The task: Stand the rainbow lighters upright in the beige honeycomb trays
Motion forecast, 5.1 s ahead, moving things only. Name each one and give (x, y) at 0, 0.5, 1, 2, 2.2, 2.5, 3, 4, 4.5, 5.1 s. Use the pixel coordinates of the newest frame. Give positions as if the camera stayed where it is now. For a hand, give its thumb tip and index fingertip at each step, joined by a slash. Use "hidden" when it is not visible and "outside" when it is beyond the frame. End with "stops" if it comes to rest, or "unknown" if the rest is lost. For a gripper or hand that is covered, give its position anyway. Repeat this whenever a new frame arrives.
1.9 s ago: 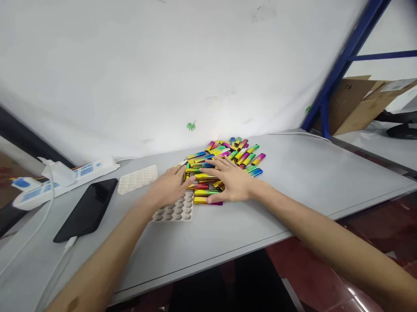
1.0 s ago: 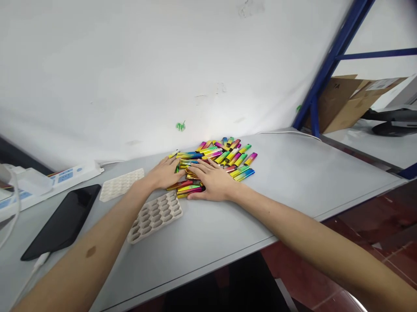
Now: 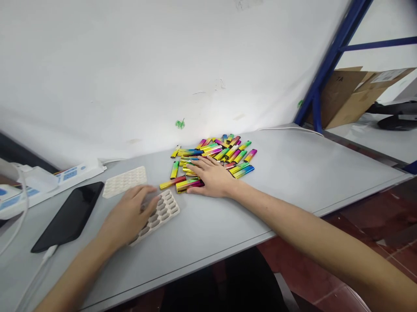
beige honeycomb tray: (153, 216) (176, 220) (183, 211) stops
silver and gold lighter: hidden hidden hidden (191, 172) (189, 172) (190, 171) (191, 173) (198, 168) (216, 163) (216, 164)
left hand: (158, 198)/(157, 192) (183, 201)/(182, 181) (177, 175)/(181, 168) (184, 180)/(185, 177) (180, 177)/(181, 174) (178, 177)/(178, 173) (180, 178)/(180, 175) (182, 179)/(185, 172) (173, 175)/(176, 176) (173, 178)/(174, 176)
right hand: (187, 193)/(186, 167) (210, 153)/(209, 152) (214, 171)/(213, 172) (196, 177)/(194, 171) (197, 173)/(199, 172) (201, 170)/(199, 170) (202, 172)/(201, 171) (201, 158)/(201, 162) (211, 149)/(219, 169) (211, 152)/(219, 171)

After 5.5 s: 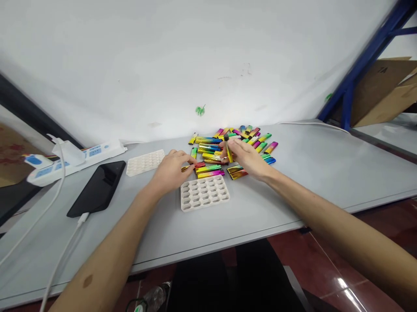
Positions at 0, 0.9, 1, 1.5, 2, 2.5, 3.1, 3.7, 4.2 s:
silver and gold lighter: (229, 150) (183, 177) stops
green and gold lighter: (209, 168) (196, 172) (199, 170) (202, 169) (206, 159) (226, 164) (222, 158) (221, 159) (205, 166)
red and gold lighter: (197, 166) (197, 166) (197, 166) (197, 166) (191, 167) (196, 165) (193, 164) (185, 158) (181, 154)
left hand: (195, 165)/(197, 166) (180, 173)/(192, 172) (180, 173)/(194, 171) (180, 174)/(196, 171) (182, 170)/(195, 166) (192, 166)/(192, 165) (195, 168)/(194, 161) (188, 162)/(192, 156) (183, 159)/(188, 149)
right hand: (227, 141)/(224, 154) (197, 164)/(198, 170) (209, 164)/(210, 168) (212, 165)/(208, 166) (213, 144)/(218, 156) (215, 142)/(217, 150) (217, 145)/(227, 163) (216, 146)/(226, 163) (200, 162)/(201, 161)

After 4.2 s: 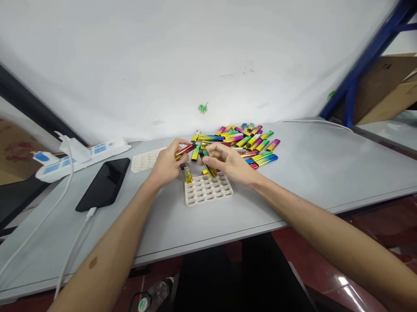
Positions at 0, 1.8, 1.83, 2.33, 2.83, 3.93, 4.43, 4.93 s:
green and gold lighter: (208, 163) (195, 171) stops
red and gold lighter: (184, 151) (221, 142) (222, 143) hidden hidden (205, 167) stops
green and gold lighter: (195, 152) (183, 160) (183, 159) (184, 160) (181, 156) (189, 153) (191, 150) (193, 150)
left hand: (187, 156)/(191, 146) (190, 159)/(186, 159) (188, 160)/(186, 159) (181, 167)/(185, 160) (187, 156)/(182, 152) (197, 156)/(192, 151) (195, 155)/(194, 147) (194, 155)/(197, 149)
right hand: (204, 159)/(205, 158) (217, 140)/(213, 145) (218, 140)/(213, 146) unknown

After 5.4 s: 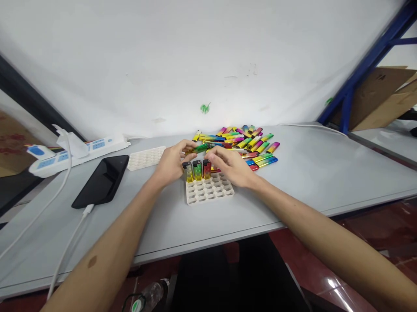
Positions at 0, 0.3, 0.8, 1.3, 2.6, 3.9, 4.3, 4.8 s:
green and gold lighter: (198, 148) (201, 149) (234, 139) (230, 151) (218, 159) (215, 166) stops
magenta and gold lighter: (217, 170) (217, 170) (217, 170) hidden (193, 154) (195, 154) (197, 154) (201, 152)
left hand: (198, 154)/(199, 149) (200, 155)/(199, 150) (196, 167)/(206, 166) (184, 165)/(193, 162) (190, 167)/(190, 156) (199, 161)/(198, 155) (199, 162)/(200, 155) (202, 157)/(201, 155)
right hand: (208, 155)/(210, 162) (211, 153)/(214, 145) (231, 133)/(236, 135) (229, 133)/(231, 157) (212, 151)/(216, 157) (210, 152)/(220, 162) (213, 148)/(221, 162) (210, 155)/(208, 148)

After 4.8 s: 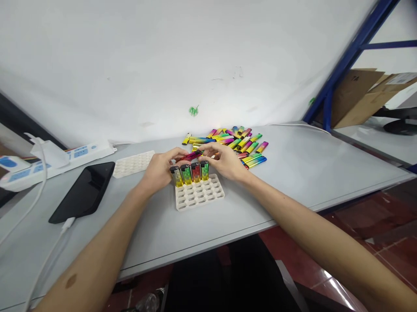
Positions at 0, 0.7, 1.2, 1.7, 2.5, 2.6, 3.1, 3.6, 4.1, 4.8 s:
magenta and gold lighter: (190, 156) (227, 140) (223, 153) (224, 153) (212, 162) (212, 163) (213, 167) stops
red and gold lighter: (233, 172) (233, 172) (233, 172) (233, 172) (233, 172) (233, 172) (233, 172) (233, 172) (237, 172) (228, 143)
right hand: (199, 159)/(197, 151) (229, 124)/(222, 138) (221, 131)/(222, 155) (221, 132)/(224, 155) (206, 154)/(209, 158) (206, 157)/(209, 159) (215, 171)/(216, 163) (244, 159)/(242, 161) (249, 176)/(245, 171) (227, 133)/(225, 136)

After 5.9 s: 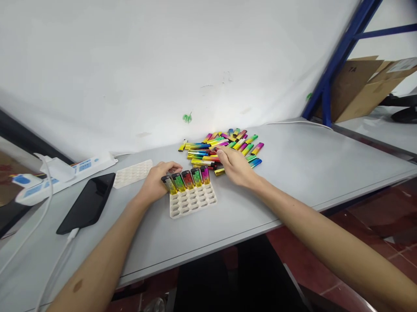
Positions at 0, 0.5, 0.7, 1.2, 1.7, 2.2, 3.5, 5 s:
red and gold lighter: (221, 153) (219, 157) (222, 155) (226, 155) (222, 159) (221, 159) (170, 190) (170, 190)
right hand: (217, 151)/(216, 160) (212, 157)/(215, 158) (214, 154)/(222, 160) (224, 140)/(230, 162) (218, 146)/(230, 167) (219, 146)/(221, 167) (175, 175)/(177, 169) (227, 179)/(221, 174)

